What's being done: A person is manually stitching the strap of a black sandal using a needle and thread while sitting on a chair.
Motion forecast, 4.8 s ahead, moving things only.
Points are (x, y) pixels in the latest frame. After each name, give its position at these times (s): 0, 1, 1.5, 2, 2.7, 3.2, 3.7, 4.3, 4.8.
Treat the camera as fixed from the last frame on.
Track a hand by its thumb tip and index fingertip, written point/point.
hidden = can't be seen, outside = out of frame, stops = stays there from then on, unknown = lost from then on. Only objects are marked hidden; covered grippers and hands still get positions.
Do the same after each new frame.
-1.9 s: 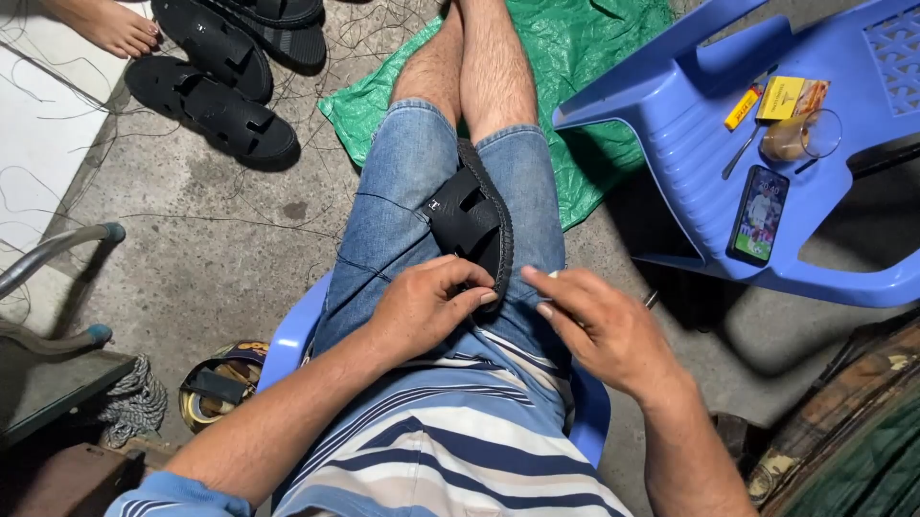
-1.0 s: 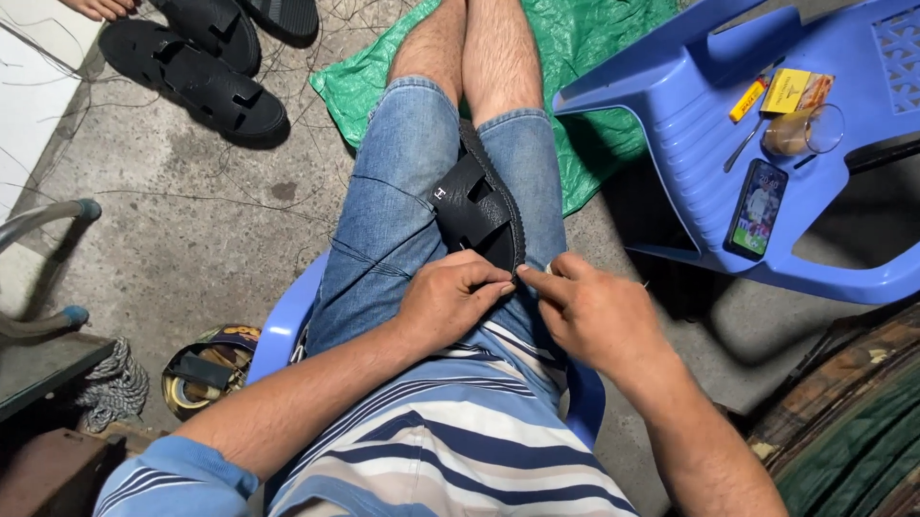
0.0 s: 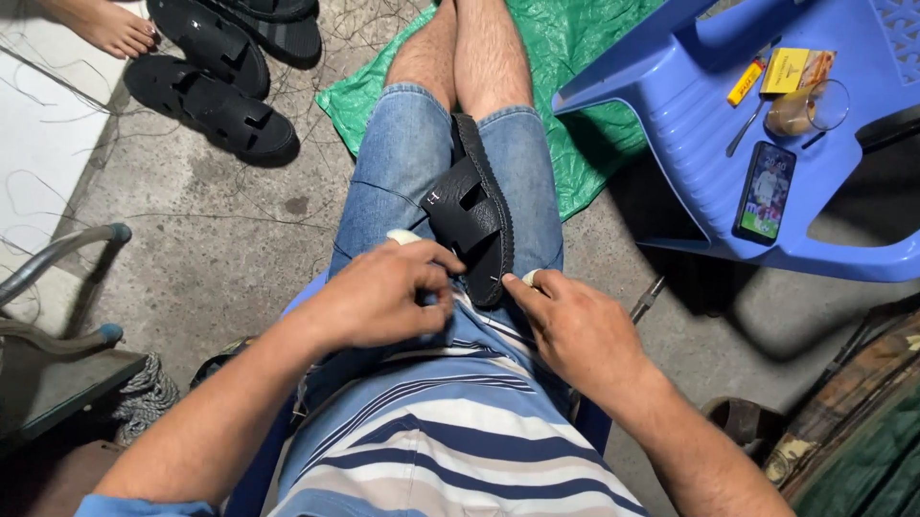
black slide sandal: (474, 213) (464, 210) (458, 205) (457, 215) (464, 209) (458, 199) (459, 213) (463, 208) (469, 203)
brass-handled stitching awl: (515, 283) (549, 293) (489, 299) (838, 282) (543, 290) (563, 285) (506, 283) stops
black sewing thread: (395, 215) (373, 260) (441, 289) (462, 285) (483, 290) (506, 304) (363, 227) (379, 252) (379, 253)
left hand: (447, 311)/(441, 313) (471, 286)/(497, 253) (463, 299)/(465, 251) (443, 295)/(451, 287) (478, 284)/(480, 265) (463, 286)/(466, 286) (456, 291)/(467, 275) (483, 287)/(483, 282) (496, 287)/(496, 281)
right hand: (530, 311)/(510, 284) (514, 290)/(512, 277) (471, 302)/(460, 285) (811, 246)/(844, 242) (512, 289)/(506, 281) (535, 288)/(522, 261) (526, 306)/(502, 283) (531, 300)/(502, 282) (530, 292)/(508, 280)

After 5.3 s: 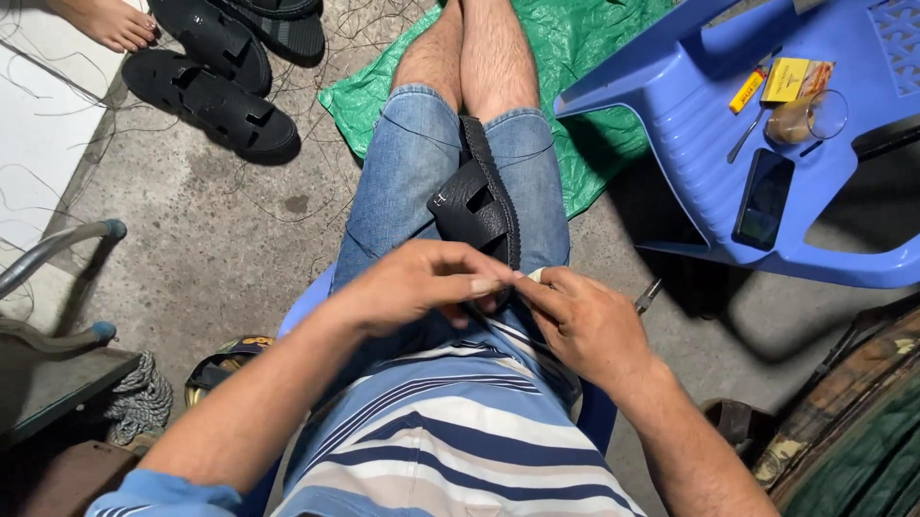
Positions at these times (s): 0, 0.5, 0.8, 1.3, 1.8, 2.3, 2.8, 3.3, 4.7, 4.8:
black slide sandal: (480, 205) (478, 211) (473, 209) (475, 204) (470, 215) (474, 212) (470, 205) (473, 225) (479, 205) (477, 205)
brass-handled stitching awl: (523, 284) (571, 296) (562, 292) (509, 297) (827, 270) (545, 289) (552, 291) (560, 293) (527, 278) (524, 277)
black sewing thread: (400, 241) (398, 253) (394, 251) (471, 286) (480, 281) (499, 287) (501, 286) (395, 257) (387, 256) (385, 253)
left hand: (482, 292)/(491, 292) (492, 278)/(518, 265) (477, 286)/(510, 260) (476, 286)/(484, 250) (460, 294)/(467, 289) (469, 305)/(479, 296) (487, 283)/(492, 266) (151, 157)/(139, 142) (508, 288)/(508, 282) (507, 289)/(507, 282)
right hand: (532, 303)/(514, 282) (578, 328)/(543, 294) (528, 293)/(523, 279) (493, 290)/(485, 274) (810, 256)/(804, 234) (514, 286)/(509, 281) (523, 300)/(524, 302) (562, 307)/(546, 271) (543, 295)/(521, 275) (536, 293)/(517, 274)

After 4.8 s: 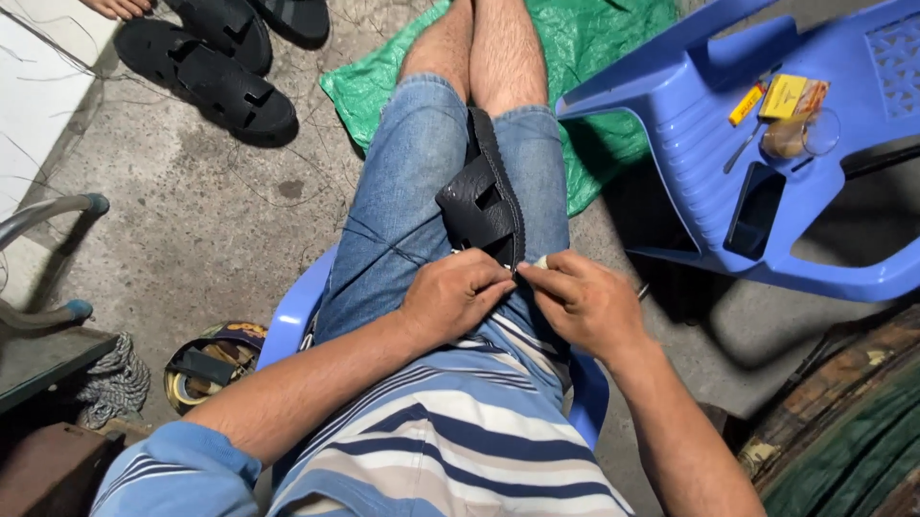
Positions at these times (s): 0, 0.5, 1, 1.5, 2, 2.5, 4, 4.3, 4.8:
black slide sandal: (486, 201) (482, 221) (486, 212) (478, 210) (479, 209) (476, 220) (479, 204) (481, 219) (479, 211)
brass-handled stitching awl: (528, 276) (510, 297) (516, 290) (558, 310) (503, 306) hidden (571, 291) (542, 284) (521, 289)
black sewing thread: (391, 244) (388, 250) (394, 249) (388, 252) (460, 290) (482, 286) (521, 299) (402, 252) (392, 250)
left hand: (511, 286)/(511, 280) (469, 313)/(467, 307) (486, 283)/(496, 262) (486, 288)/(516, 268) (467, 306)/(479, 260) (460, 297)/(465, 290) (474, 287)/(480, 280) (263, 179)/(243, 135) (494, 298)/(494, 289)
right hand: (539, 292)/(521, 273) (522, 332)/(510, 294) (529, 312)/(515, 289) (537, 315)/(534, 279) (493, 306)/(484, 290) (895, 287)/(897, 280) (554, 296)/(542, 268) (559, 310)/(540, 275) (541, 312)/(513, 288)

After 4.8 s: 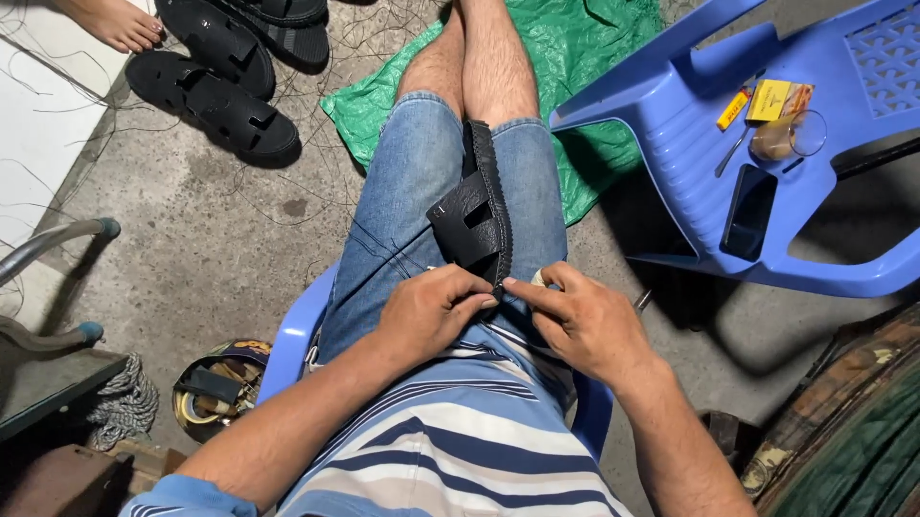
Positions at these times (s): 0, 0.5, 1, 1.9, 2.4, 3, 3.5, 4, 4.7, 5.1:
brass-handled stitching awl: (517, 289) (524, 288) (517, 282) (556, 301) (545, 291) (876, 332) (545, 288) (547, 290) (537, 288) (519, 284)
black sewing thread: (391, 256) (393, 256) (409, 235) (397, 255) (479, 286) (529, 281) (501, 286) (498, 285) (403, 239) (392, 241)
left hand: (492, 299)/(492, 290) (504, 295)/(506, 289) (473, 291)/(475, 294) (481, 280)/(510, 265) (468, 307)/(472, 275) (459, 285)/(464, 283) (460, 323)/(473, 337) (483, 282)/(490, 270) (349, 208)/(357, 180) (491, 291)/(489, 281)
right hand: (538, 311)/(510, 288) (540, 301)/(522, 283) (530, 302)/(518, 285) (533, 306)/(530, 272) (515, 295)/(504, 289) (894, 291)/(883, 276) (511, 287)/(508, 274) (513, 291)/(512, 287) (544, 304)/(522, 277) (538, 298)/(511, 278)

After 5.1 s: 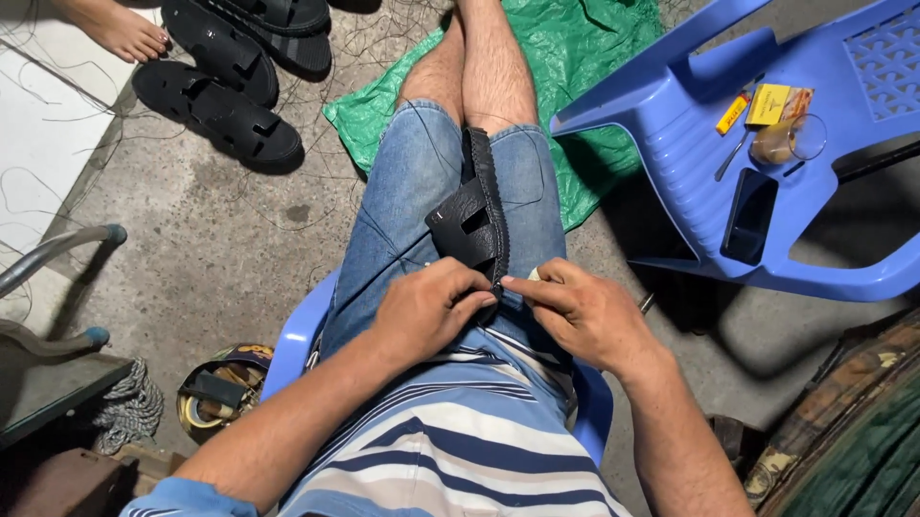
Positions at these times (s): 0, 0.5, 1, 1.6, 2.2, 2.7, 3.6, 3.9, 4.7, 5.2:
brass-handled stitching awl: (517, 289) (524, 289) (521, 288) (569, 290) (556, 305) (547, 292) (545, 291) (545, 291) (553, 298) (533, 287)
black sewing thread: (391, 247) (395, 251) (393, 248) (389, 249) (388, 253) (386, 249) (480, 276) (486, 284) (504, 301) (413, 247)
left hand: (489, 296)/(487, 286) (506, 296)/(508, 290) (499, 298)/(511, 292) (493, 279)/(518, 265) (505, 284)/(511, 276) (485, 279)/(486, 267) (451, 283)/(453, 272) (457, 299)/(456, 299) (500, 311)/(507, 275) (351, 215)/(379, 194)
right hand: (536, 303)/(509, 283) (537, 300)/(518, 283) (525, 303)/(510, 284) (575, 310)/(553, 276) (527, 317)/(539, 319) (515, 293)/(517, 290) (893, 261)/(885, 249) (527, 290)/(526, 264) (522, 300)/(524, 302) (546, 302)/(522, 279)

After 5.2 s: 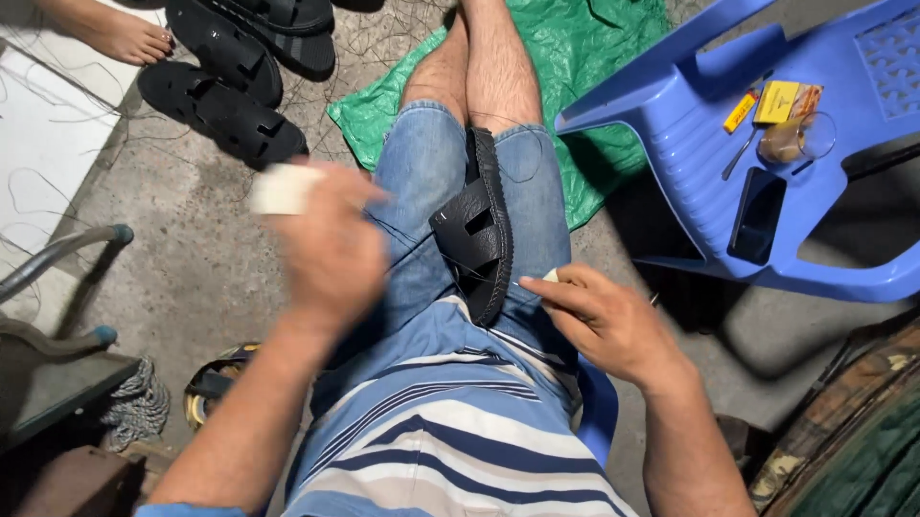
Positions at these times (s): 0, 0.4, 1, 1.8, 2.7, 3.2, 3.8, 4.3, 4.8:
brass-handled stitching awl: (538, 290) (521, 284) (529, 284) (513, 299) (558, 299) (509, 310) (693, 287) (555, 299) (564, 305)
black sewing thread: (417, 251) (395, 250) (400, 257) (398, 264) (396, 262) (467, 297) (489, 295) (506, 298) (514, 302)
left hand: (355, 219)/(383, 198) (494, 293)/(491, 281) (512, 292)/(510, 288) (485, 297)/(482, 279) (485, 303)/(494, 283) (482, 307)/(481, 278) (463, 306)/(463, 306) (489, 312)/(485, 291) (504, 324)/(515, 292)
right hand: (550, 305)/(527, 283) (542, 299)/(517, 281) (540, 294)/(524, 278) (527, 320)/(509, 301) (528, 301)/(527, 295) (494, 307)/(486, 294) (668, 276)/(680, 254) (523, 300)/(516, 290) (529, 312)/(528, 309)

